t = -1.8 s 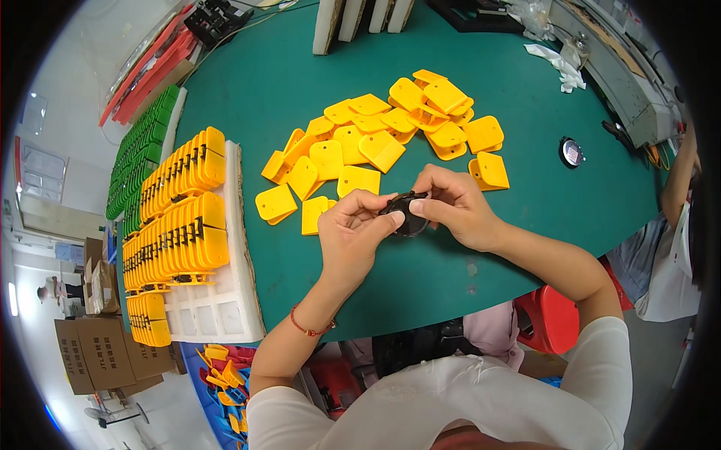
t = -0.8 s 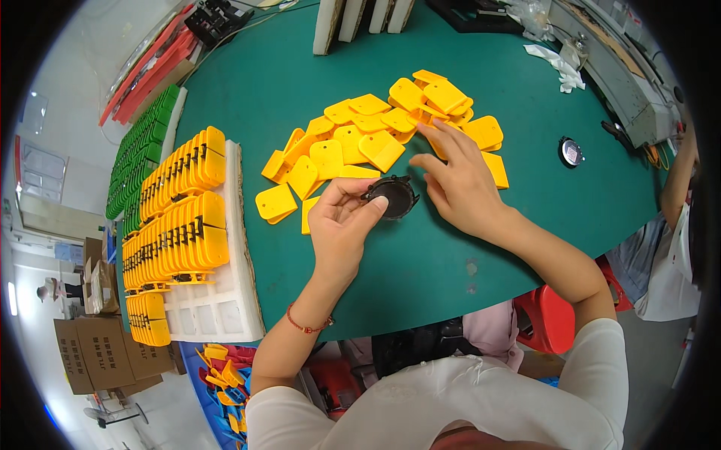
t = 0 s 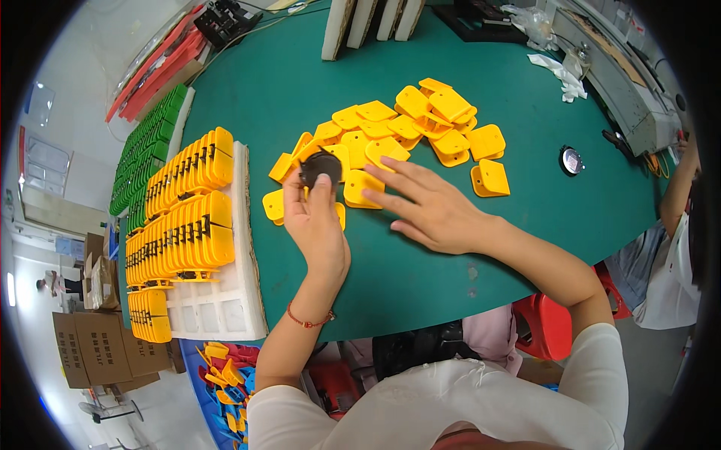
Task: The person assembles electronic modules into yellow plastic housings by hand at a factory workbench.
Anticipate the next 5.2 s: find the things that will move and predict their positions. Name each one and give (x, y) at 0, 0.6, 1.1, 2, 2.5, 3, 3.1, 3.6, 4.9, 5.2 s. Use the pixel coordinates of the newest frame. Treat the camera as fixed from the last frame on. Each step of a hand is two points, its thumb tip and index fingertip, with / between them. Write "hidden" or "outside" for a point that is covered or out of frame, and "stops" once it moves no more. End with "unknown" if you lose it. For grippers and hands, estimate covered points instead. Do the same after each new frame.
round black smartwatch body: (321, 170) (329, 168) (352, 173) (388, 183) (372, 188) (411, 206) (411, 205) (407, 210) hidden hidden
yellow plastic clip: (363, 189) (387, 182) (423, 173) (415, 176) (377, 218) (404, 229) (404, 230) (394, 235) hidden hidden
yellow plastic clip: (451, 147) (451, 147) (451, 147) (451, 147) (444, 150) (441, 169) (435, 182) (421, 191) hidden hidden
left hand: (322, 177)/(312, 163) (329, 177)/(317, 165) (355, 182)/(341, 164) (392, 200)/(375, 177) (360, 188)/(365, 167) (414, 221)/(399, 191) (415, 223)/(400, 193) (418, 224)/(404, 191) (169, 275)/(131, 255) (482, 245)/(506, 184)
right hand: (397, 227)/(371, 196) (390, 230)/(375, 197) (428, 168)/(422, 152) (434, 158)/(413, 155) (443, 168)/(452, 146) (444, 143)/(452, 161) (440, 149)/(448, 169) (429, 164)/(440, 178) (411, 183)/(410, 173) (397, 195)/(399, 175)

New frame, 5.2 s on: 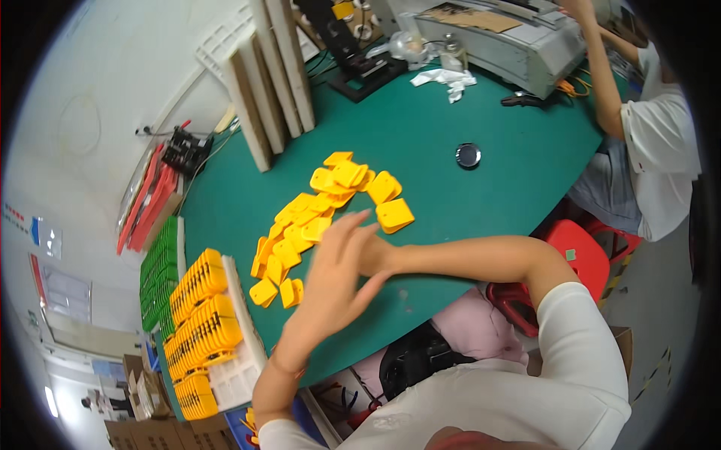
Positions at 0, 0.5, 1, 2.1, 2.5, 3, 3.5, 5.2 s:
round black smartwatch body: (467, 155) (468, 154) (348, 197) (330, 266) (336, 260) (336, 261) (319, 252) (326, 249)
left hand: (380, 274)/(368, 225) (475, 165)/(448, 137) (361, 207)/(331, 173) (345, 266)/(320, 241) (357, 279)/(337, 247) (333, 275)/(332, 246) (298, 258)/(304, 238) (313, 259)/(318, 238)
right hand: (330, 260)/(327, 245) (328, 265)/(323, 249) (331, 256)/(327, 241) (338, 263)/(346, 257) (334, 248)/(340, 246) (332, 253)/(334, 250) (335, 240)/(334, 239) (334, 241)/(337, 233)

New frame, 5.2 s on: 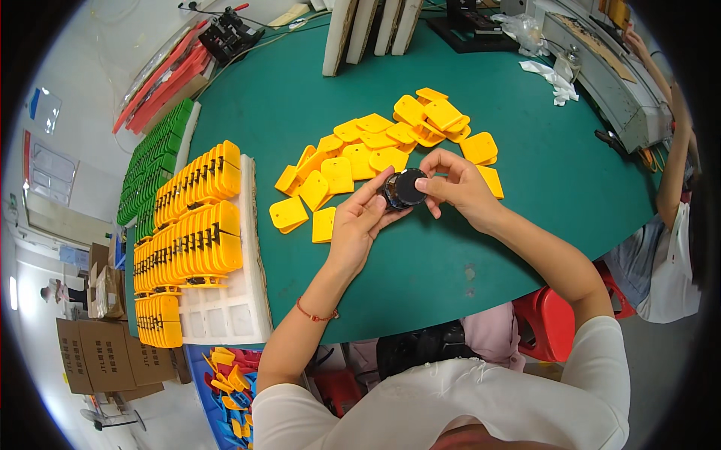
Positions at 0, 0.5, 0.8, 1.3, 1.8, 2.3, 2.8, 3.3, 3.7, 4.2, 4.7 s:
round black smartwatch body: (403, 189) (405, 195) (405, 196) (405, 197) (403, 201) (410, 215) (395, 205) (404, 207) (406, 214) stops
left hand: (383, 195)/(393, 171) (388, 200)/(397, 176) (389, 201)/(397, 176) (390, 202)/(398, 177) (400, 211)/(400, 193) (405, 225)/(402, 212) (401, 210)/(393, 192) (400, 212)/(395, 195) (399, 219)/(396, 202) (399, 220)/(396, 203) (398, 219)/(395, 210)
right hand: (420, 183)/(423, 175) (418, 191)/(424, 184) (419, 192)/(425, 186) (418, 193)/(426, 190) (414, 203)/(427, 183) (418, 220)/(424, 207) (414, 204)/(419, 172) (414, 205)/(413, 196) (414, 210)/(421, 206) stops

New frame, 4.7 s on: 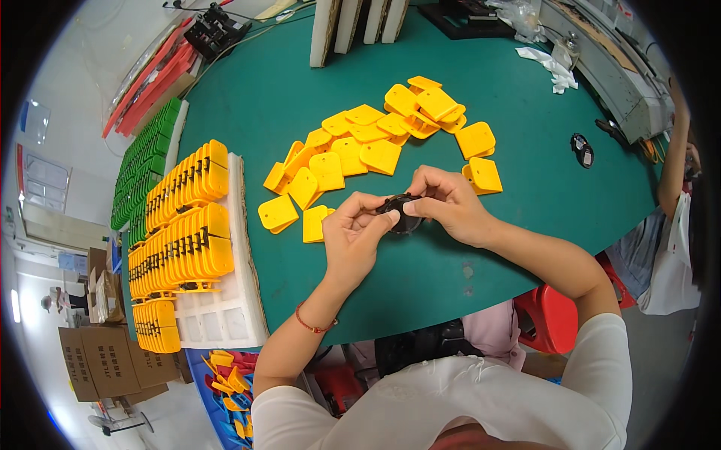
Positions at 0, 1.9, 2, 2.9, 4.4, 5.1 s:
round black smartwatch body: (402, 213) (384, 193) (384, 192) (386, 189) (404, 202) (404, 203)
yellow plastic clip: (475, 139) (433, 135) (430, 137) (410, 181) (400, 225) (402, 225)
yellow plastic clip: (484, 175) (484, 175) (484, 175) (484, 175) (415, 189) (423, 193)
left hand: (392, 216)/(388, 206) (373, 199)/(363, 193) (372, 197)/(362, 189) (386, 203)/(371, 188) (413, 216)/(402, 192) (413, 211)/(404, 192)
right hand: (409, 209)/(416, 203) (439, 141)/(448, 118) (436, 144)/(443, 119) (417, 170)/(422, 161) (428, 174)/(416, 166) (430, 175)/(415, 166)

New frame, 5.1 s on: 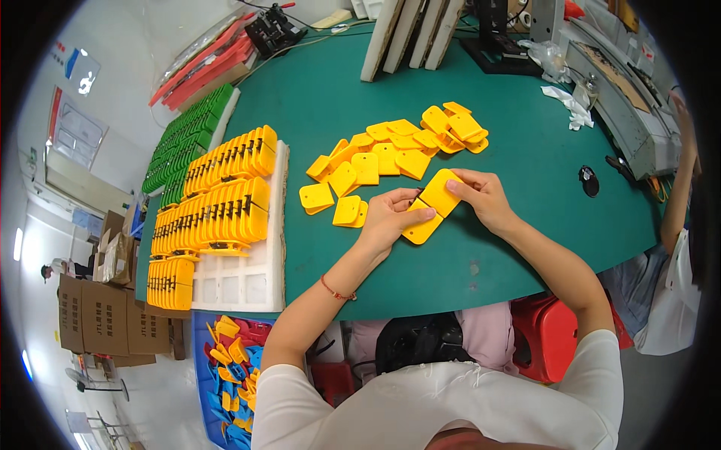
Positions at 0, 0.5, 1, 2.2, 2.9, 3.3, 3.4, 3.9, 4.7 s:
round black smartwatch body: (426, 206) (287, 232) hidden hidden hidden hidden hidden hidden hidden
round black smartwatch body: (588, 181) (588, 181) (588, 181) (588, 181) (521, 128) (436, 168) (429, 177) (427, 196) (430, 199)
yellow plastic clip: (421, 223) (290, 254) hidden hidden hidden hidden hidden hidden hidden
yellow plastic clip: (443, 192) (309, 227) hidden hidden hidden hidden hidden hidden hidden
left hand: (432, 213)/(426, 198) (296, 246)/(283, 230) (189, 286)/(174, 283) (555, 182)/(570, 150) (489, 137)/(510, 109) (416, 178)/(419, 145) (419, 192)/(408, 157) (405, 197)/(412, 180) (411, 204)/(420, 185)
right hand: (450, 184)/(439, 177) (459, 188)/(430, 177) (447, 193)/(430, 178) (405, 210)/(401, 180) (454, 164)/(445, 156) (444, 175)/(436, 179) (442, 182)/(436, 188) (438, 201)/(438, 201) (446, 199)/(452, 194)

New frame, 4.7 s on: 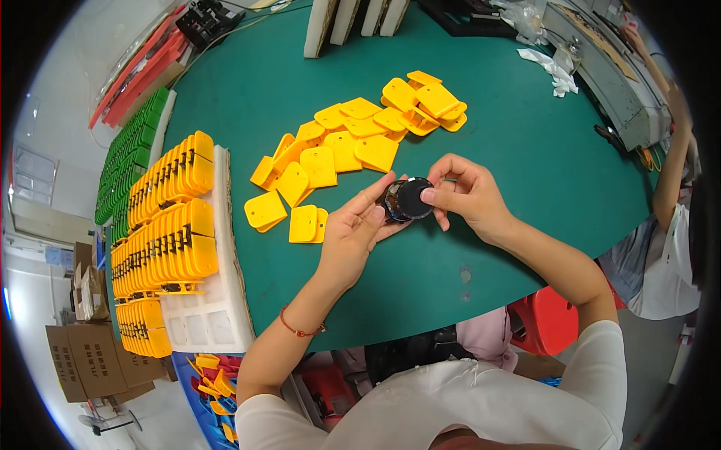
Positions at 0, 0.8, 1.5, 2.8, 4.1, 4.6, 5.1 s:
round black smartwatch body: (407, 199) (407, 204) (406, 208) (405, 216) (408, 221) (408, 211) (408, 214)
right hand: (427, 194)/(433, 186) (425, 197)/(433, 191) (421, 211)/(438, 199) (423, 213)/(424, 184) (415, 214)/(421, 207) (419, 200)/(417, 192) (444, 146)/(438, 110)

